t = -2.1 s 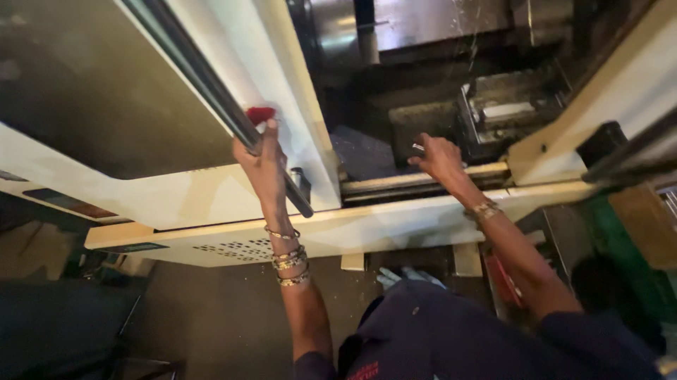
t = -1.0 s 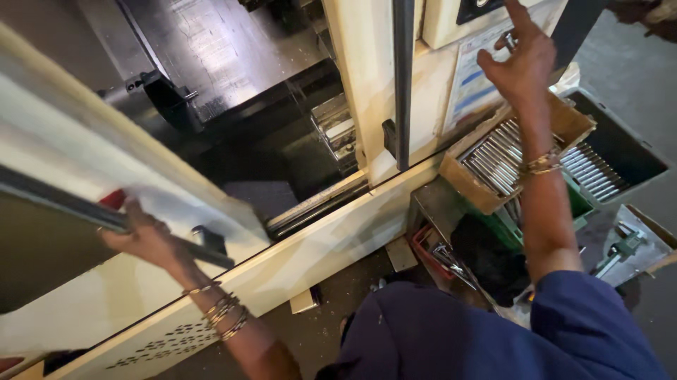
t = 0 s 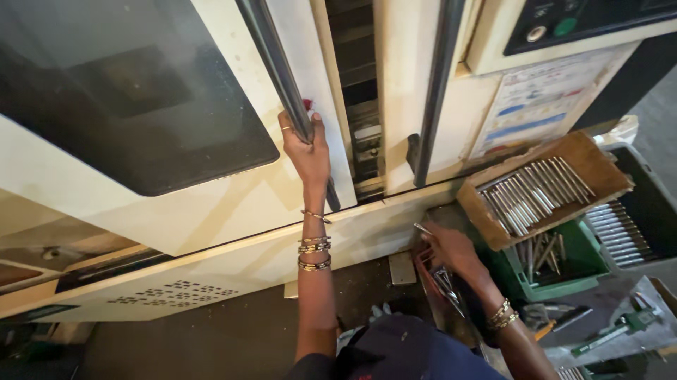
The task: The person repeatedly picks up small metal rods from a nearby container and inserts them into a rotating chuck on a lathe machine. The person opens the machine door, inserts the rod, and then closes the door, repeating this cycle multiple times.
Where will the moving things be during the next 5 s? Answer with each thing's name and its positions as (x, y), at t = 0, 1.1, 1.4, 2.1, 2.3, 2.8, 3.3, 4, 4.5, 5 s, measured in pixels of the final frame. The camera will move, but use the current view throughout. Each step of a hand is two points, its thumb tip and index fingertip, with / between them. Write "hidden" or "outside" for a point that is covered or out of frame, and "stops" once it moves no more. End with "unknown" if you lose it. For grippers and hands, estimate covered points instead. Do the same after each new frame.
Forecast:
cream sliding machine door with window and black handle: (185, 116) (250, 127) (274, 139) (283, 150) (293, 142) (324, 161) (325, 168) (325, 161) (350, 195) (350, 195)
small shiny metal rod: (423, 229) (470, 249) (510, 280) outside (584, 367) outside outside outside outside outside
left hand: (316, 113)/(306, 106) (371, 110)/(360, 95) (374, 111)/(362, 96) (369, 111)/(353, 89) (371, 108)/(344, 85) (371, 115)/(335, 95) (368, 122)/(337, 100) (386, 156)/(331, 141) (388, 188)/(334, 174) outside
right hand: (427, 239)/(424, 229) (463, 253)/(462, 236) (504, 283)/(507, 263) outside/(622, 377) (573, 376)/(578, 359) outside outside outside outside outside

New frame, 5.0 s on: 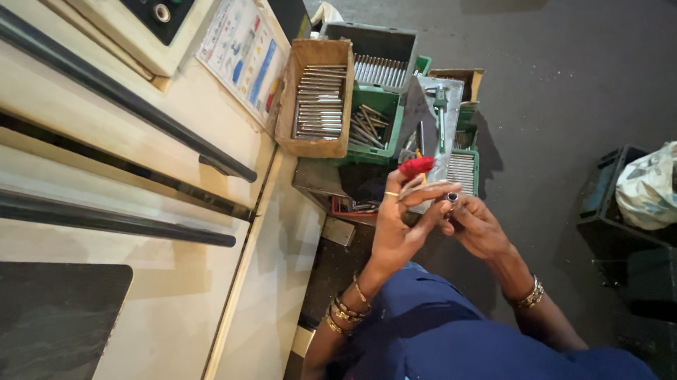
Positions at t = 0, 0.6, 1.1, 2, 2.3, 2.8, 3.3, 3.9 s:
small shiny metal rod: (451, 204) (472, 254) (482, 267) (470, 213) (470, 207) (488, 201) (488, 212) (484, 213)
left hand: (451, 205)/(437, 173) (475, 271)/(472, 251) (483, 293)/(473, 253) (476, 216)/(435, 175) (480, 207)/(438, 171) (487, 203)/(461, 169) (485, 205)/(476, 177) (477, 216)/(490, 179)
right hand: (457, 202)/(445, 213) (476, 248)/(461, 223) (475, 276)/(472, 231) (480, 214)/(452, 219) (484, 209)/(451, 207) (496, 207)/(474, 216) (491, 214)/(473, 211) (490, 219)/(483, 212)

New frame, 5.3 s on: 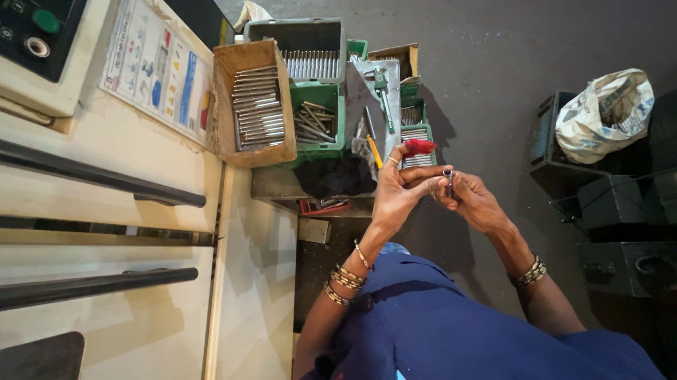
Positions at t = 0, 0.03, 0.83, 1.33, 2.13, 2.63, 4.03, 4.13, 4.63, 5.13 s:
cream sliding machine door with window and black handle: (85, 317) (85, 317) (85, 317) (85, 317) (46, 313) (87, 274) outside outside outside outside
small shiny metal rod: (449, 182) (448, 181) (449, 188) (455, 186) (347, 57) (291, 34) hidden hidden hidden hidden
small shiny metal rod: hidden hidden hidden hidden hidden hidden hidden hidden (228, 118) (184, 204)
left hand: (442, 179)/(425, 150) (441, 179)/(425, 150) (445, 190)/(428, 156) (423, 191)/(394, 156) (6, 271)/outside outside/(2, 317) outside outside outside outside
right hand: (460, 174)/(442, 195) (460, 174)/(442, 195) (458, 185)/(415, 183) (470, 192)/(459, 196) (343, 63)/(336, 35) (287, 34)/(286, 19) (255, 147)/(253, 135) (256, 145)/(254, 136) (221, 121)/(219, 116) (191, 210)/(173, 199)

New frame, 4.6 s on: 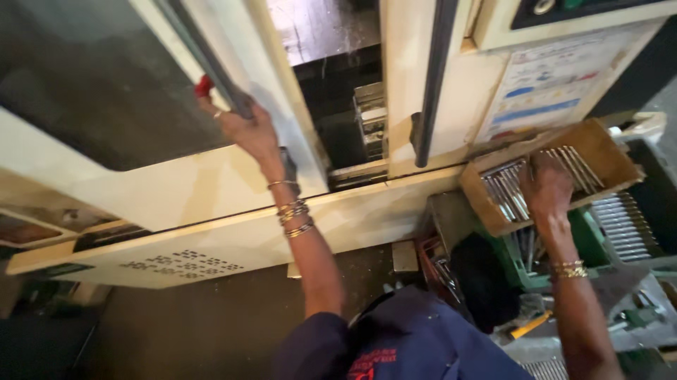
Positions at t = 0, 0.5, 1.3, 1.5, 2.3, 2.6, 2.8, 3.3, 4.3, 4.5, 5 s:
cream sliding machine door with window and black handle: (148, 111) (96, 142) outside outside (2, 100) outside outside outside outside outside outside
small shiny metal rod: hidden hidden hidden (246, 43) (257, 29) (259, 28) (259, 30) (263, 32) (272, 45) (285, 30) (282, 42)
small shiny metal rod: (531, 169) (441, 187) (321, 124) (296, 85) (273, 32) (275, 33) (275, 32) (279, 34) (270, 27) (264, 30) (260, 36)
left hand: (243, 94)/(196, 85) (167, 111)/(126, 116) (111, 117)/(76, 121) (111, 119)/(76, 124) (118, 121)/(83, 126) (118, 122)/(83, 128) (117, 123)/(82, 128) stops
right hand: (525, 164)/(529, 159) (439, 193)/(446, 174) (311, 123)/(307, 125) (286, 81)/(285, 82) (262, 26)/(259, 32) (263, 27)/(259, 32) (264, 27)/(260, 31) (266, 24)/(265, 28) (273, 14)/(263, 24) (274, 22)/(280, 25) (264, 33)/(271, 30)

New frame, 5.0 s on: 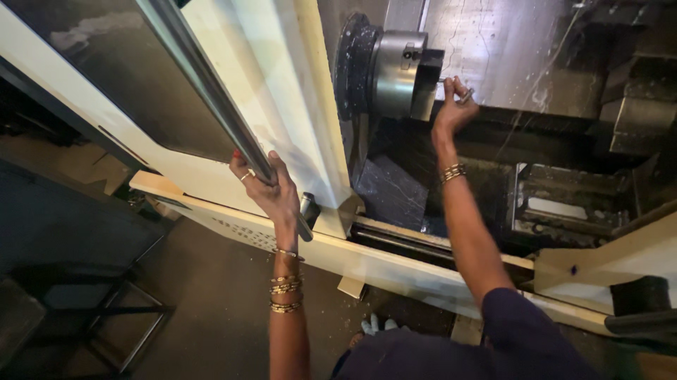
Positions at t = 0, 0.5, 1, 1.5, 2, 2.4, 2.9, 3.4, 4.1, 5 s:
cream sliding machine door with window and black handle: (175, 111) (184, 113) (182, 114) (170, 113) (169, 105) (177, 106) (226, 142) (247, 163) (274, 152) (384, 170)
small shiny metal rod: (464, 97) (466, 98) (465, 101) (461, 97) (461, 173) (536, 209) outside outside hidden outside
small shiny metal rod: (442, 80) (446, 79) (447, 81) (445, 77) (429, 90) (429, 90) (429, 90) (429, 90) (429, 90) hidden
left hand: (272, 151)/(246, 147) (271, 150)/(243, 145) (271, 151)/(245, 146) (271, 152)/(245, 144) (269, 150)/(241, 139) (273, 154)/(249, 143) (274, 158)/(265, 152) (271, 140)/(264, 140) (352, 166)/(342, 157) (525, 226)/(505, 205)
right hand: (448, 77)/(456, 76) (447, 95)/(458, 75) (447, 99)/(459, 75) (443, 100)/(458, 74) (436, 144)/(443, 134) (427, 198)/(433, 186) (628, 354)/(665, 352) outside outside/(667, 359) outside

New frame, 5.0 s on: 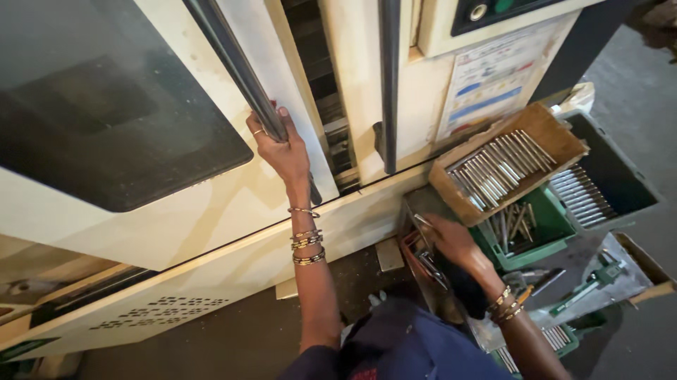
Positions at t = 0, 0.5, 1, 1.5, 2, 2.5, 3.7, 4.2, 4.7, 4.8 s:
cream sliding machine door with window and black handle: (159, 127) (186, 120) (205, 134) (217, 144) (227, 144) (247, 141) (264, 150) (258, 144) (279, 142) (285, 143)
small shiny metal rod: (423, 221) (450, 218) (455, 241) (486, 277) (559, 296) (577, 329) outside outside outside outside
left hand: (281, 109)/(265, 105) (313, 107)/(302, 100) (325, 109)/(312, 101) (318, 111)/(293, 97) (318, 108)/(296, 95) (317, 119)/(282, 106) (310, 153)/(270, 149) (311, 141)/(291, 126) (303, 109)/(288, 103) (301, 108)/(285, 102)
right hand: (424, 231)/(423, 216) (430, 237)/(426, 224) (448, 244)/(446, 231) (480, 277)/(480, 260) (553, 314)/(554, 293) (570, 344)/(565, 333) outside outside outside outside

